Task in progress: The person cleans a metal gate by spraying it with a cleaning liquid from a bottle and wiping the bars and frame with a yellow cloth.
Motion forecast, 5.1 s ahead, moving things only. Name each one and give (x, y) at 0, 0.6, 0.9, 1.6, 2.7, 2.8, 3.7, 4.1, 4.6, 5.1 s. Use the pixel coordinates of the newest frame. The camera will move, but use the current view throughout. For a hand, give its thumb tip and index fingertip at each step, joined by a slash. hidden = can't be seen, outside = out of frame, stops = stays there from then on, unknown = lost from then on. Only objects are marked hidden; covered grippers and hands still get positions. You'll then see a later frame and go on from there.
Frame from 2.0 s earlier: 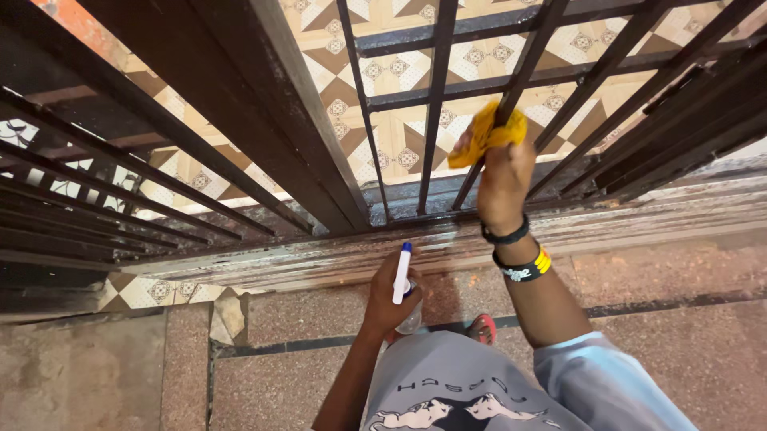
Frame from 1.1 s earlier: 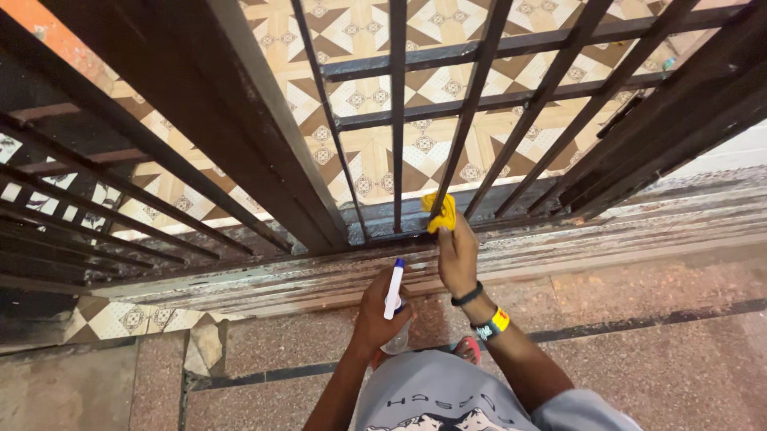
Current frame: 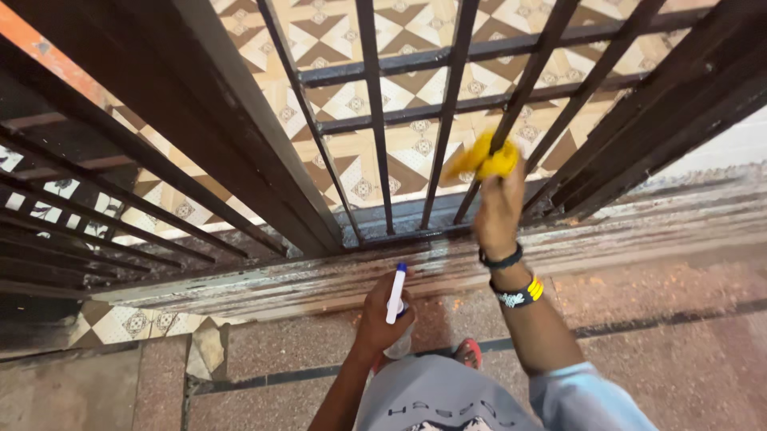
yellow cloth: (484, 158) (494, 139) (502, 134) (493, 159) (465, 255) (466, 258) (501, 159) (484, 160) (480, 183) (497, 142)
spray bottle with white and blue nozzle: (397, 305) (395, 305) (398, 307) (396, 305) (430, 300) (439, 291) (432, 289) (417, 294) stops
left hand: (410, 309)/(409, 272) (410, 310)/(407, 274) (413, 313)/(410, 276) (410, 310)/(404, 274) (440, 309)/(443, 268) (451, 299)/(451, 257) (448, 299)/(443, 258) (429, 300)/(430, 261) stops
right hand: (491, 171)/(499, 135) (504, 149)/(517, 119) (509, 132)/(510, 105) (496, 168)/(513, 141) (461, 240)/(474, 239) (463, 246)/(466, 244) (513, 183)/(500, 166) (491, 158)/(487, 141) (488, 186)/(472, 170) (509, 153)/(491, 133)

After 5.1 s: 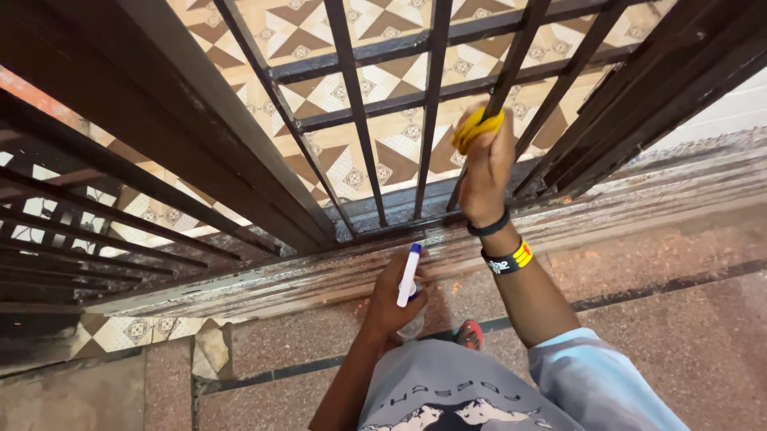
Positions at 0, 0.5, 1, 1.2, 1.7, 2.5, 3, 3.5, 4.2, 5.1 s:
yellow cloth: (476, 127) (526, 188) (513, 137) (512, 154) (499, 162) (502, 184) (483, 181) (582, 97) (558, 134) (602, 143)
right hand: (488, 137)/(470, 118) (537, 208)/(544, 172) (542, 133)/(526, 119) (533, 143)/(520, 136) (519, 151)/(500, 142) (522, 174)/(504, 167) (503, 176)/(485, 172) (608, 103)/(611, 75) (593, 128)/(571, 117) (615, 144)/(619, 131)

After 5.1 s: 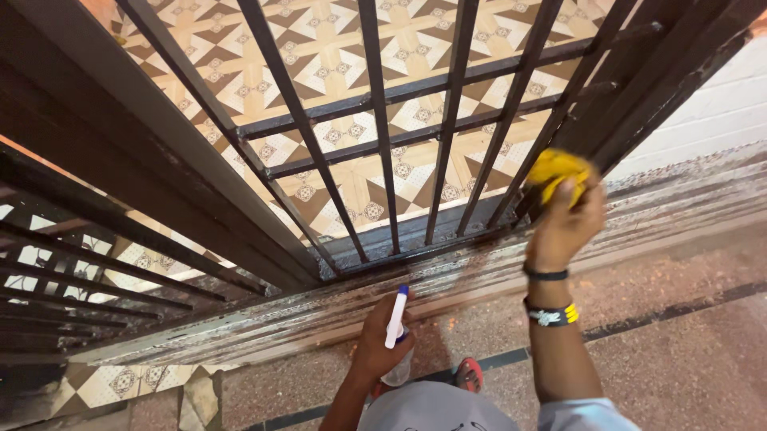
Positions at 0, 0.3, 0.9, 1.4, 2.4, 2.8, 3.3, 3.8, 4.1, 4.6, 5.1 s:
yellow cloth: (560, 175) (564, 105) (594, 73) (596, 92) (528, 94) (525, 96) (532, 100) (507, 141) (514, 148) (480, 127) (478, 125)
right hand: (570, 175)/(574, 163) (567, 122)/(578, 76) (579, 113)/(586, 83) (580, 124)/(583, 94) (511, 143)/(507, 101) (512, 131)/(508, 100) (512, 141)/(515, 102) (496, 170)/(507, 131) (502, 177)/(512, 143) (470, 173)/(463, 129) (456, 168)/(464, 123)

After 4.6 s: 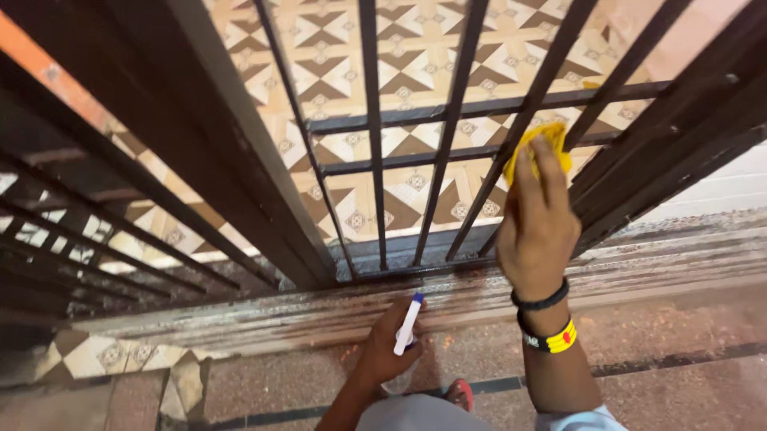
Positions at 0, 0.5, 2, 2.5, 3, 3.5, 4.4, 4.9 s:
yellow cloth: (538, 147) (537, 145) (483, 159) (476, 162) (525, 119) (498, 114) (480, 124) (545, 117)
left hand: (417, 346)/(422, 305) (418, 345)/(423, 304) (421, 345)/(423, 306) (423, 343)/(420, 304) (418, 344)/(414, 304) (414, 343)/(406, 304) (418, 343)/(415, 301) (417, 346)/(419, 306)
right hand: (518, 191)/(522, 147) (506, 184)/(525, 141) (461, 201)/(460, 157) (461, 200)/(461, 153) (505, 164)/(540, 99) (492, 163)/(484, 98) (471, 147)/(465, 122) (524, 157)/(548, 102)

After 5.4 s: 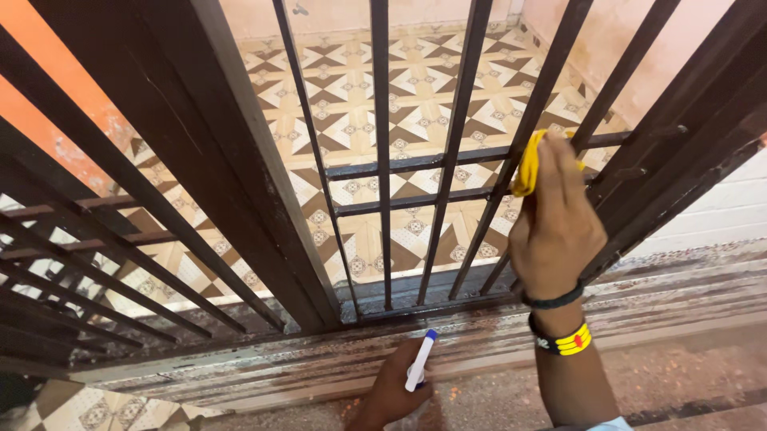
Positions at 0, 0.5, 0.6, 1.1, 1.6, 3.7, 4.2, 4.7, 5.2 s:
yellow cloth: (537, 160) (525, 159) (538, 159) (532, 163) (569, 176) hidden hidden hidden (580, 202)
spray bottle with white and blue nozzle: (418, 371) (422, 375) (423, 378) (420, 379) (413, 383) (424, 365) (434, 347) (423, 362) (420, 374)
left hand: (429, 386)/(428, 342) (433, 389)/(436, 345) (436, 391)/(436, 347) (433, 394)/(436, 351) (428, 397)/(430, 352) (445, 369)/(451, 331) (451, 353)/(457, 316) (439, 370)/(444, 333) (437, 378)/(439, 340)
right hand: (543, 192)/(545, 142) (530, 189)/(531, 136) (528, 183)/(527, 134) (535, 189)/(532, 146) (569, 192)/(584, 152) unknown

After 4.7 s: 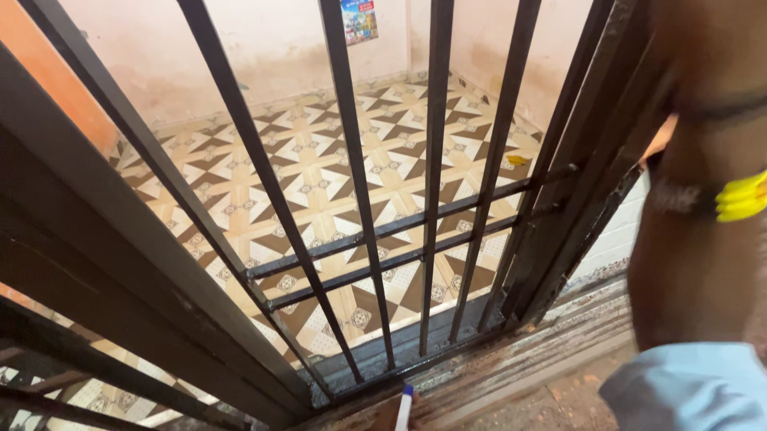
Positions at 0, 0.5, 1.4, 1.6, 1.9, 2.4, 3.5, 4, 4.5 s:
yellow cloth: hidden (495, 240) (459, 229) (426, 210) (413, 98) (414, 226) (352, 262) (203, 175) (282, 288)
spray bottle with white and blue nozzle: (404, 411) (402, 425) (392, 428) outside outside outside outside (370, 430) outside
left hand: (421, 415)/(419, 374) (420, 425)/(415, 384) outside/(402, 391) outside/(404, 395) outside/(396, 396) outside/(400, 394) outside/(384, 405) (374, 430)/(377, 412) outside/(363, 418)
right hand: (582, 56)/(584, 35) (500, 258)/(501, 246) (461, 246)/(461, 229) (432, 238)/(431, 226) (431, 138)/(419, 118) (417, 243)/(409, 229) (352, 276)/(349, 261) (222, 210)/(194, 196) (288, 301)/(275, 286)

